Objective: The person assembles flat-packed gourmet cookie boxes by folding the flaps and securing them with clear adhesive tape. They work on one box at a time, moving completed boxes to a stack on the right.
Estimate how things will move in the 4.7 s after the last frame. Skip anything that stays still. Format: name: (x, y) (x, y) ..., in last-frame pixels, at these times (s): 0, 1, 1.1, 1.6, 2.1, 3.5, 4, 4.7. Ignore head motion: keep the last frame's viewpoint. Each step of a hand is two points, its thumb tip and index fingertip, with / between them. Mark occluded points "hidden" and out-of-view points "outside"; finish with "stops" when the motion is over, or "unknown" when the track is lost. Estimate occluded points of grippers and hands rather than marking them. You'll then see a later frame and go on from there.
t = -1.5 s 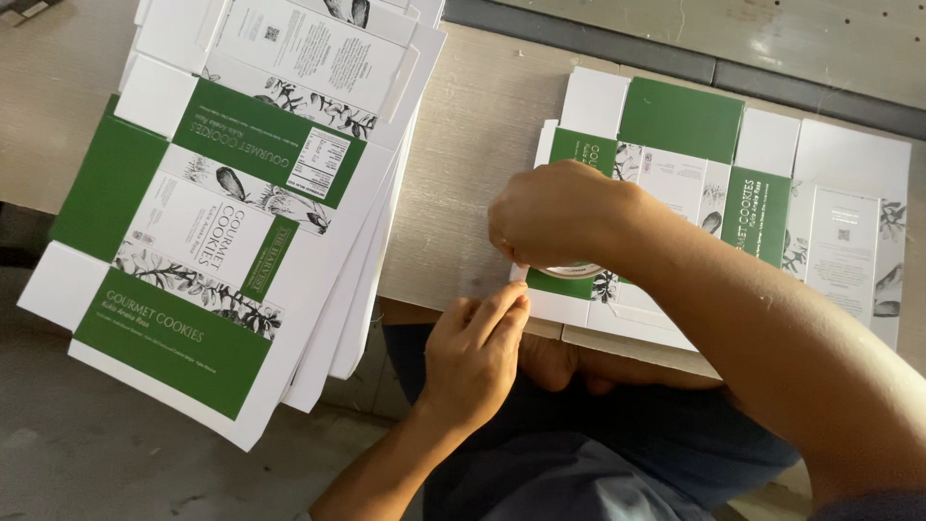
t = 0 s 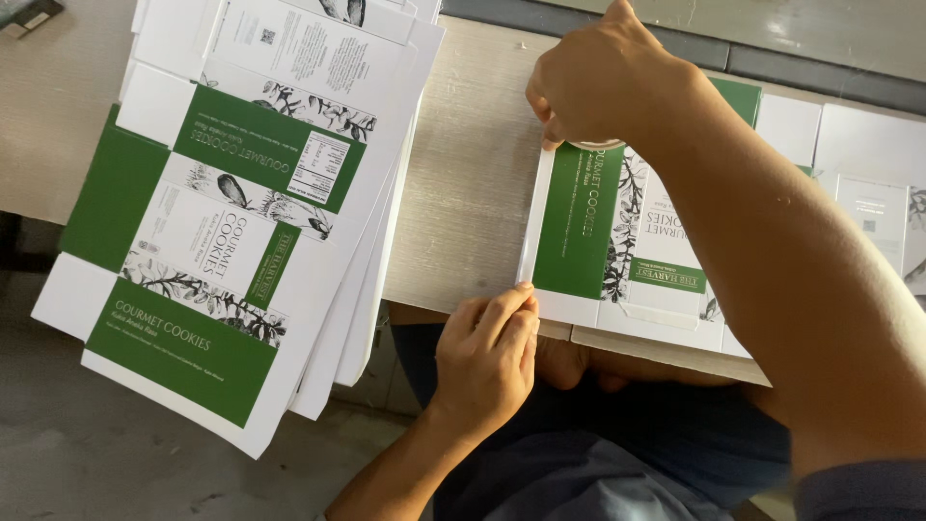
white tape roll: (593, 133) (586, 132) (586, 136) (591, 126) (589, 104) (688, 374) (736, 455) (717, 419)
flat green and white cookie box: (731, 236) (731, 236) (731, 236) (731, 236) (731, 236) (731, 236) (758, 255) (212, 173)
left hand: (533, 310)/(533, 312) (536, 321)/(534, 301) (537, 309)/(531, 306) (526, 178)/(543, 140) (524, 186)/(544, 136) (530, 298)/(503, 230) (580, 284)/(584, 267) (166, 415)/(115, 399)
right hand: (550, 139)/(573, 141) (548, 134)/(565, 131) (540, 143)/(557, 125) (559, 108)/(529, 103) (580, 76)/(543, 99) (687, 340)/(629, 287) (696, 390)/(682, 371) (746, 400)/(717, 368)

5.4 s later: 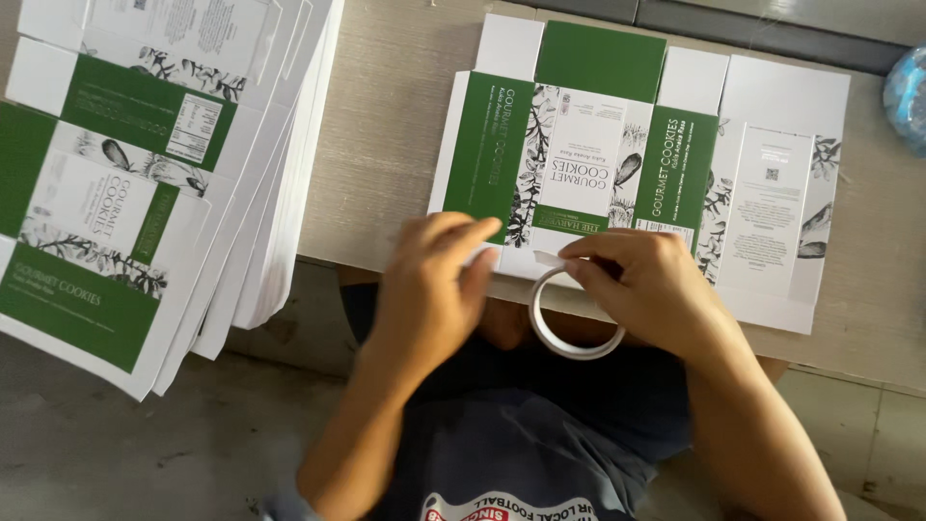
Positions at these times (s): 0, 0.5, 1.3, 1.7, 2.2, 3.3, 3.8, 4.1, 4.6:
white tape roll: (577, 311) (570, 303) (635, 311) (634, 314) (630, 313) (799, 353) (783, 346) (789, 344) (829, 347)
left hand: (490, 252)/(497, 224) (519, 243)/(507, 232) (521, 241)/(506, 237) (522, 239)/(508, 234) (558, 251)/(561, 231) (602, 259)/(578, 222) (713, 269)/(720, 251) (720, 276)/(708, 253) (723, 278)/(718, 254)
right hand: (574, 262)/(561, 253) (564, 250)/(554, 250) (622, 275)/(576, 264) (621, 275)/(573, 265) (618, 274)/(571, 261) (813, 327)/(782, 307) (771, 291)/(742, 286) (776, 291)/(749, 289) (826, 308)/(772, 300)

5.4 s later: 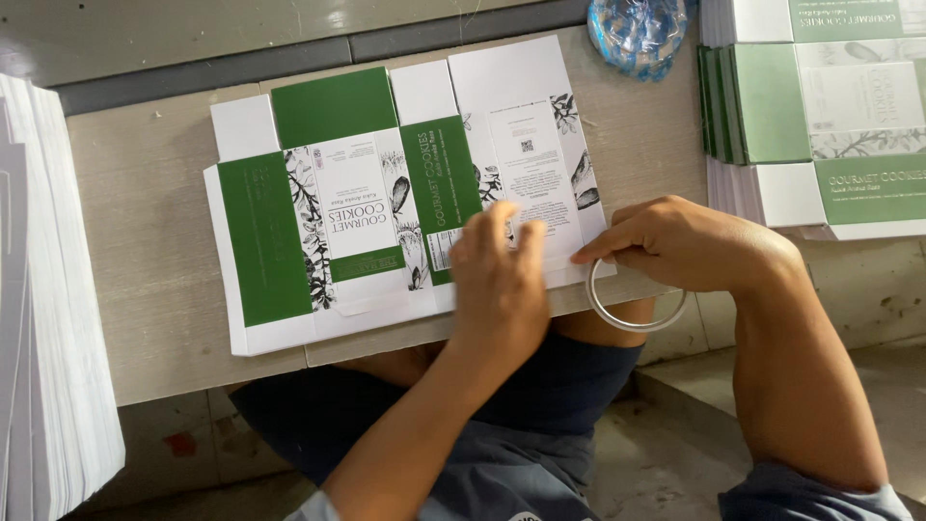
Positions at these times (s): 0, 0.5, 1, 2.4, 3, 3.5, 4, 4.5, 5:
white tape roll: (637, 287) (656, 286) (621, 200) (594, 102) (596, 106) (594, 107) (622, 97) (648, 236) (622, 321)
left hand: (508, 273)/(531, 236) (584, 255)/(561, 218) (513, 175)/(511, 171) (484, 102)/(459, 81) (488, 108)/(461, 85) (524, 96)/(514, 65) (545, 90)/(513, 59) (551, 87)/(510, 60) (285, 176)/(274, 132)
right hand: (622, 249)/(576, 263) (638, 245)/(623, 247) (621, 168)/(600, 161) (535, 87)/(582, 92) (534, 98)/(579, 96) (532, 98)/(578, 95) (606, 48)/(591, 69) (623, 186)/(586, 180) (629, 267)/(599, 263)

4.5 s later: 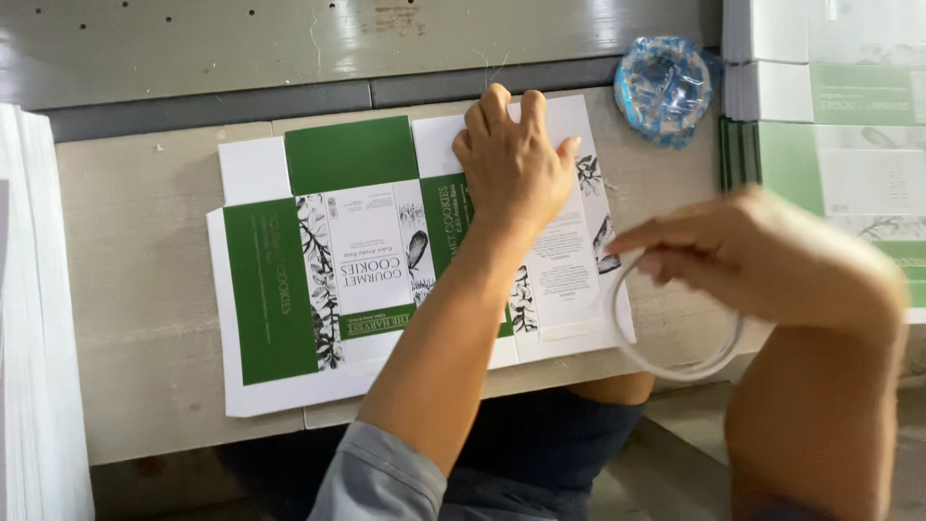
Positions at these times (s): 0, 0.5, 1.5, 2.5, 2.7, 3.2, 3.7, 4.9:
white tape roll: (676, 314) (642, 392) (260, 352) (257, 336) (256, 337) (257, 338) (194, 239) (246, 224)
left hand: (574, 142)/(535, 114) (304, 237)/(297, 192) (233, 444)/(230, 417) (232, 450)/(222, 421) (237, 447)/(228, 420) (241, 445)/(228, 419) (259, 444)/(225, 424) (259, 441)/(226, 419)
right hand: (652, 261)/(612, 248) (651, 339)/(620, 331) (212, 354)/(223, 355) (207, 354)/(228, 355) (206, 347)/(232, 354) (212, 347)/(235, 352) (169, 264)/(181, 249) (208, 243)/(229, 229)

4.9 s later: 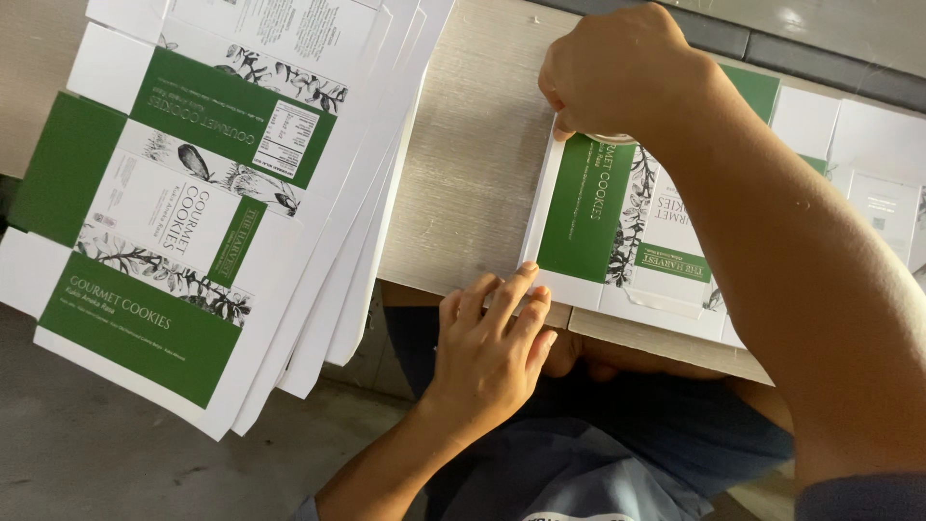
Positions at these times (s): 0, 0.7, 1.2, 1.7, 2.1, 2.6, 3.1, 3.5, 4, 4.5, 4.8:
white tape roll: (608, 126) (604, 128) (605, 123) (625, 96) (668, 119) (756, 166) (707, 350) (689, 353) (707, 388) (750, 407) (723, 406)
flat green and white cookie box: (731, 229) (731, 229) (731, 229) (731, 229) (731, 229) (731, 229) (731, 229) (731, 229) (763, 224) (317, 44) (189, 171)
left hand: (547, 327)/(542, 296) (546, 329)/(541, 295) (555, 170)/(557, 139) (548, 166)/(567, 119) (547, 175)/(568, 118) (554, 167)/(569, 105) (550, 193)/(554, 140) (542, 277)/(511, 214) (562, 275)/(552, 240) (225, 392)/(137, 327) (159, 418)/(102, 376)
right hand: (560, 130)/(583, 124) (569, 124)/(585, 119) (574, 122)/(586, 99) (619, 58)/(579, 93) (578, 80)/(577, 96) (697, 190)/(757, 146) (656, 321)/(658, 250) (664, 326)/(668, 269) (682, 355)/(676, 321) (763, 410)/(768, 381) (764, 390)/(737, 377)

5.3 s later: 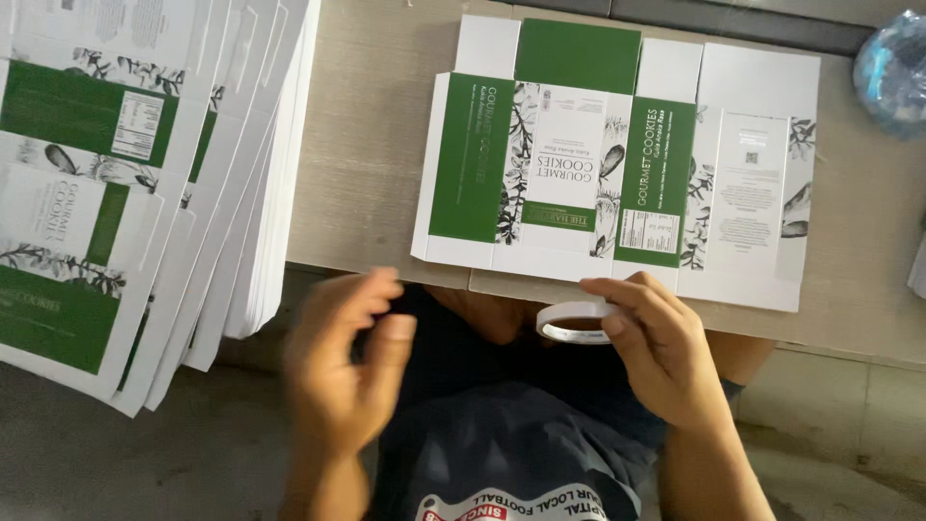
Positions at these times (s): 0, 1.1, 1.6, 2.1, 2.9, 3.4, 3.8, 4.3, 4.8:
white tape roll: (580, 323) (572, 298) (573, 300) (614, 305) (624, 299) (637, 310) (714, 387) (779, 330) (776, 325)
left hand: (397, 318)/(393, 282) (497, 234)/(502, 223) (515, 240)/(501, 229) (514, 237)/(500, 226) (544, 251)/(541, 225) (577, 251)/(541, 217) (588, 252)/(551, 220) (706, 259)/(705, 241) (714, 259)/(704, 237)
right hand: (613, 309)/(585, 285) (564, 249)/(560, 251) (560, 249)/(550, 248) (605, 269)/(557, 257) (618, 265)/(603, 249) (638, 274)/(615, 258) (695, 353)/(660, 324) (766, 284)/(738, 278) (755, 275)/(728, 277)

